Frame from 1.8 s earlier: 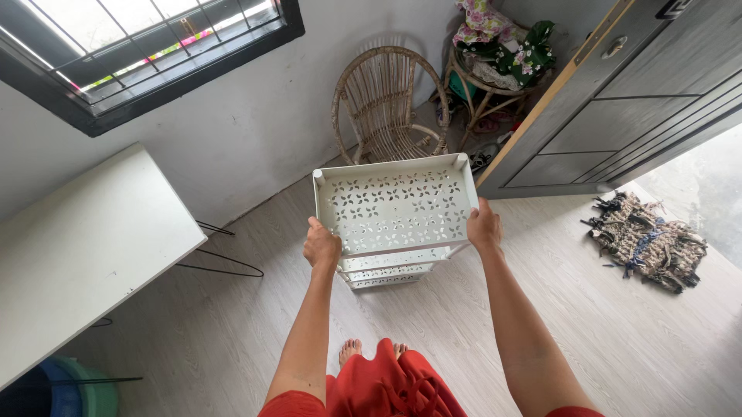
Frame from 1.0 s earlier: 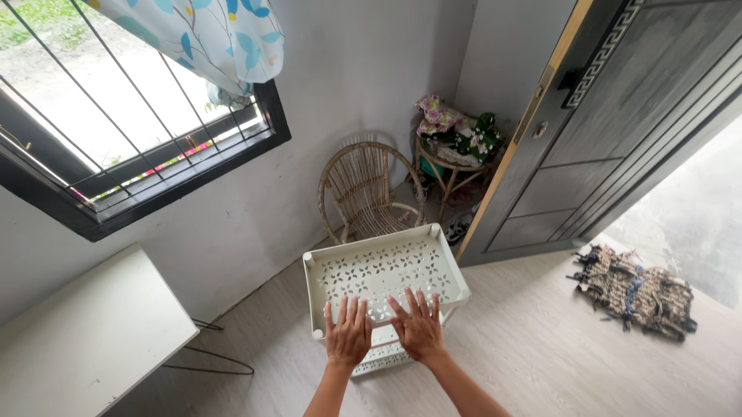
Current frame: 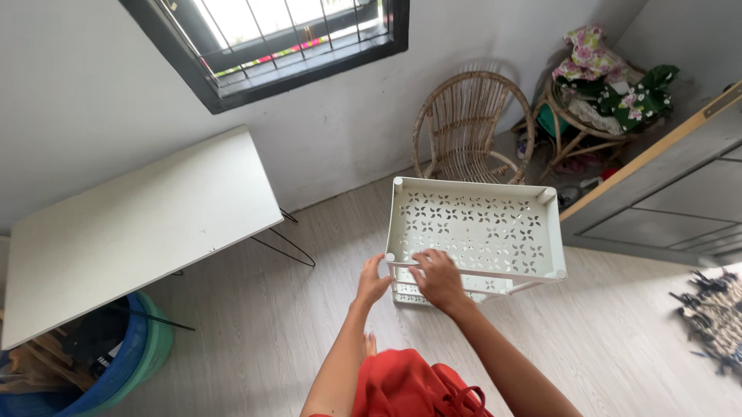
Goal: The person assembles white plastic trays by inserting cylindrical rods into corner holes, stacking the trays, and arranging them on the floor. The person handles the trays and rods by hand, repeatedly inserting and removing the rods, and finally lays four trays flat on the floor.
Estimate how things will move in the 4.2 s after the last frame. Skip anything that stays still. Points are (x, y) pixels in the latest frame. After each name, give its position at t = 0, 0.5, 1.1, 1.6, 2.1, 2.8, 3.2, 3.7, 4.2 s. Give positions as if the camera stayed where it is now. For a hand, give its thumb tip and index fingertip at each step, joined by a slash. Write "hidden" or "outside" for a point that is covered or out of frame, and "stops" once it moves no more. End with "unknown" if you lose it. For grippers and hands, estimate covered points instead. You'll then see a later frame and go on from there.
white perforated plastic tray: (475, 229) (462, 220) (470, 226) (484, 239) (481, 251) (485, 246) (471, 241) (464, 248) (454, 229)
white tiered plastic rack: (464, 287) (378, 240) (388, 231) hidden hidden hidden (435, 281) (437, 289) (462, 287)
left hand: (389, 276)/(383, 254) (405, 261)/(402, 263) (413, 268)/(406, 261) (404, 263)/(406, 259) (404, 271)/(405, 268) (406, 262)/(407, 258) (397, 260)/(395, 254) (469, 326)/(468, 298) (521, 306)/(512, 292)
right hand: (412, 271)/(416, 261) (399, 262)/(402, 262) (399, 257)/(403, 257) (442, 258)/(432, 244) (440, 252)/(432, 240) (422, 241)/(426, 232) (481, 287)/(470, 266) (593, 314)/(578, 311) (532, 264)/(525, 258)

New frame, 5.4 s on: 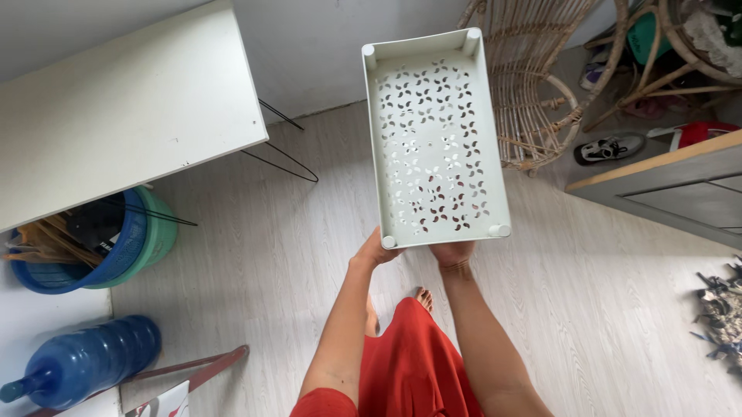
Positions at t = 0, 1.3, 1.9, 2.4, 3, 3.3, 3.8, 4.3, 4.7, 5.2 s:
white perforated plastic tray: (434, 144) (448, 148) (409, 134) (361, 120) (363, 94) (365, 97) (355, 96) (353, 81) (325, 55) (194, 67)
white tiered plastic rack: hidden hidden (403, 234) (388, 194) (369, 173) (365, 175) (342, 177) (337, 174) (374, 165) (374, 165)
left hand: (407, 243)/(406, 230) (416, 244)/(418, 233) (385, 229)/(384, 217) (286, 163)/(280, 151) (274, 74)/(277, 70) (364, 108)/(370, 86) (406, 162)/(408, 159) (395, 159)/(402, 158) (330, 150)/(329, 155) (143, 128)/(147, 105)
right hand: (474, 205)/(448, 186) (443, 186)/(424, 170) (432, 206)/(414, 203) (466, 101)/(479, 85) (444, 140)/(458, 129) (423, 178)/(430, 160) (414, 164)/(424, 158) (412, 197)/(417, 170) (431, 73)/(447, 72) (263, 94)/(260, 79)

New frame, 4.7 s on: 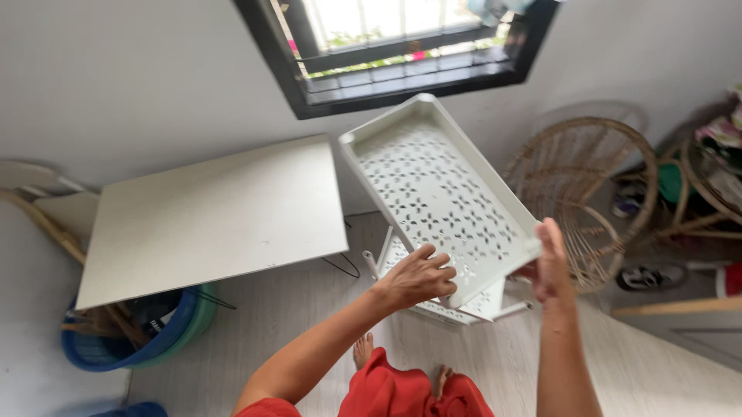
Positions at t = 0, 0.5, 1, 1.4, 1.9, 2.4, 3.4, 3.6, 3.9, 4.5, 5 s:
white perforated plastic tray: (438, 199) (304, 187) (289, 186) (272, 187) stops
white tiered plastic rack: (446, 299) (446, 299) (446, 299) (446, 299) (423, 269) stops
white plastic rod: (511, 310) (511, 310) (511, 310) (511, 310) (511, 310) (495, 302) (490, 313) (496, 307) (550, 206) (369, 166) (261, 198)
left hand: (435, 283)/(435, 288) (255, 238)/(263, 219) (270, 247)/(268, 243) (347, 230)/(354, 225) (448, 309)/(460, 290) (443, 305)/(468, 299) (440, 305)/(465, 302) (441, 302)/(466, 299) (443, 309)/(467, 298) (360, 238)/(359, 223) (266, 225)/(263, 222)
right hand: (540, 226)/(542, 217) (358, 212)/(354, 198) (323, 198)/(332, 182) (433, 230)/(432, 222) (464, 304)/(492, 308) (491, 299)/(479, 306) (483, 303)/(479, 311) (487, 295)/(477, 301) (507, 245)/(510, 239) (362, 206)/(371, 189) (341, 239)/(362, 206)

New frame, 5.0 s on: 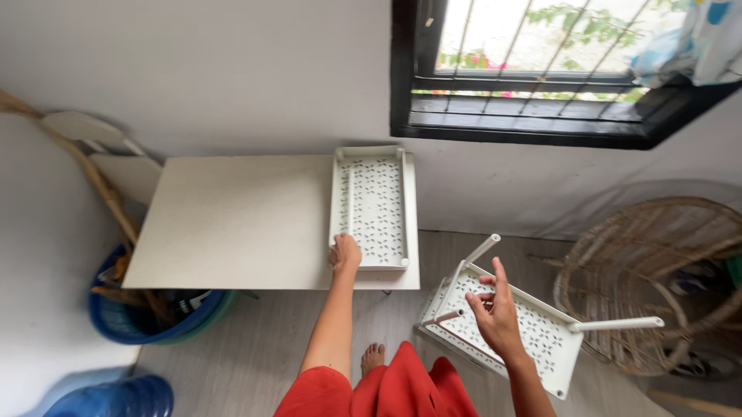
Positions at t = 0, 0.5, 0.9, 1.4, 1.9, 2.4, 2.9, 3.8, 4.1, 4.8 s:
white tiered plastic rack: (510, 330) (510, 330) (499, 328) (489, 328) (496, 328) (491, 323) (496, 328) (491, 326) (510, 322) (510, 322)
white plastic rod: (618, 324) (618, 324) (618, 324) (618, 321) (618, 317) (617, 319) (622, 321) (687, 292) (653, 281) (365, 197)
left hand: (349, 240)/(344, 236) (533, 322)/(559, 302) (508, 329)/(526, 308) (505, 343)/(527, 325) (503, 343)/(530, 325) (502, 339)/(528, 323) (507, 336)/(531, 321) (502, 346)/(523, 325) (574, 324)/(576, 289) (373, 236)/(367, 224)
right hand: (468, 293)/(496, 259) (597, 353)/(624, 348) (589, 332)/(622, 334) (607, 308)/(597, 317) (599, 318)/(600, 327) (597, 304)/(598, 315) (594, 314)/(599, 326) (644, 296)/(645, 302) (629, 281)/(616, 277) (475, 295)/(466, 289)

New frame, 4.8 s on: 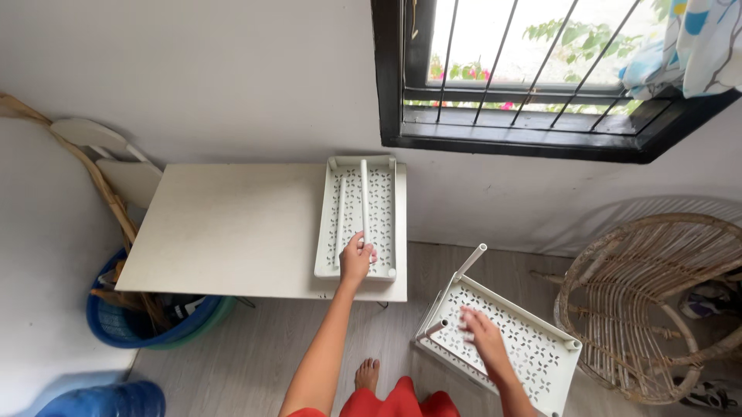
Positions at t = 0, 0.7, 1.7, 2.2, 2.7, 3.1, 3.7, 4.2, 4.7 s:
white tiered plastic rack: (504, 345) (504, 338) (531, 339) (526, 333) (528, 337) (522, 329) (534, 339) stops
white plastic rod: (365, 208) (352, 224) stops
white plastic rod: (434, 329) (430, 337) (468, 296) (471, 291) (470, 297) (465, 297) (468, 311) (462, 252) (362, 227)
left hand: (370, 249)/(366, 237) (430, 339)/(433, 319) (473, 314)/(467, 299) (467, 323)/(454, 311) (465, 325)/(453, 307) (464, 323)/(455, 310) (469, 331)/(456, 317) (441, 336)/(437, 314) (372, 336)/(375, 316)
right hand: (468, 315)/(460, 309) (431, 316)/(420, 314) (459, 297)/(461, 300) (448, 287)/(456, 298) (448, 291)/(457, 303) (444, 295)/(454, 304) (448, 305)/(455, 315) (453, 267)/(454, 258) (375, 246)/(384, 235)

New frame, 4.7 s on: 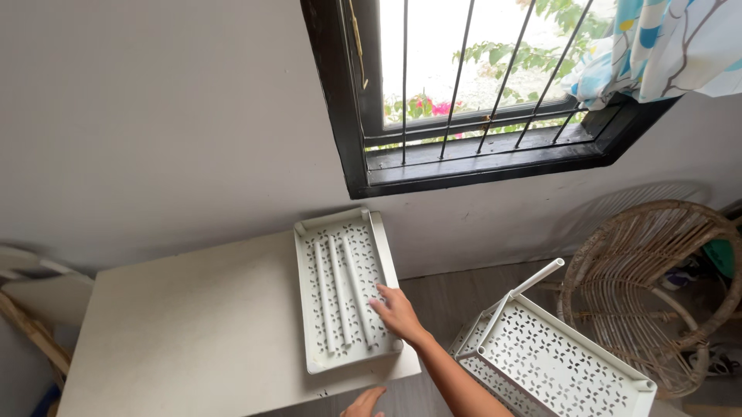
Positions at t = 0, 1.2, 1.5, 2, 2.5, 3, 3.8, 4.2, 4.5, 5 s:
white tiered plastic rack: (556, 365) (552, 350) (531, 345) (554, 337) (554, 327) (556, 322) (549, 320) (548, 327) stops
white plastic rod: (537, 277) (530, 285) (523, 290) (521, 276) (510, 282) (505, 273) (479, 227) (377, 252) (384, 257) (354, 280)
left hand: (391, 407)/(388, 380) (492, 334)/(487, 314) (487, 344)/(484, 319) (487, 337)/(483, 310) (484, 346)/(476, 313) (481, 345)/(473, 311) (470, 354)/(459, 332) (413, 415)/(407, 398) (390, 403)/(386, 386) (376, 380)/(378, 368)
right hand: (372, 300)/(378, 285) (511, 277)/(513, 292) (507, 298)/(514, 305) (493, 285)/(504, 285) (490, 287)/(497, 298) (485, 281)/(493, 288) (466, 249)/(467, 237) (378, 280)/(382, 261) (392, 287)/(396, 270) (411, 312)/(416, 297)

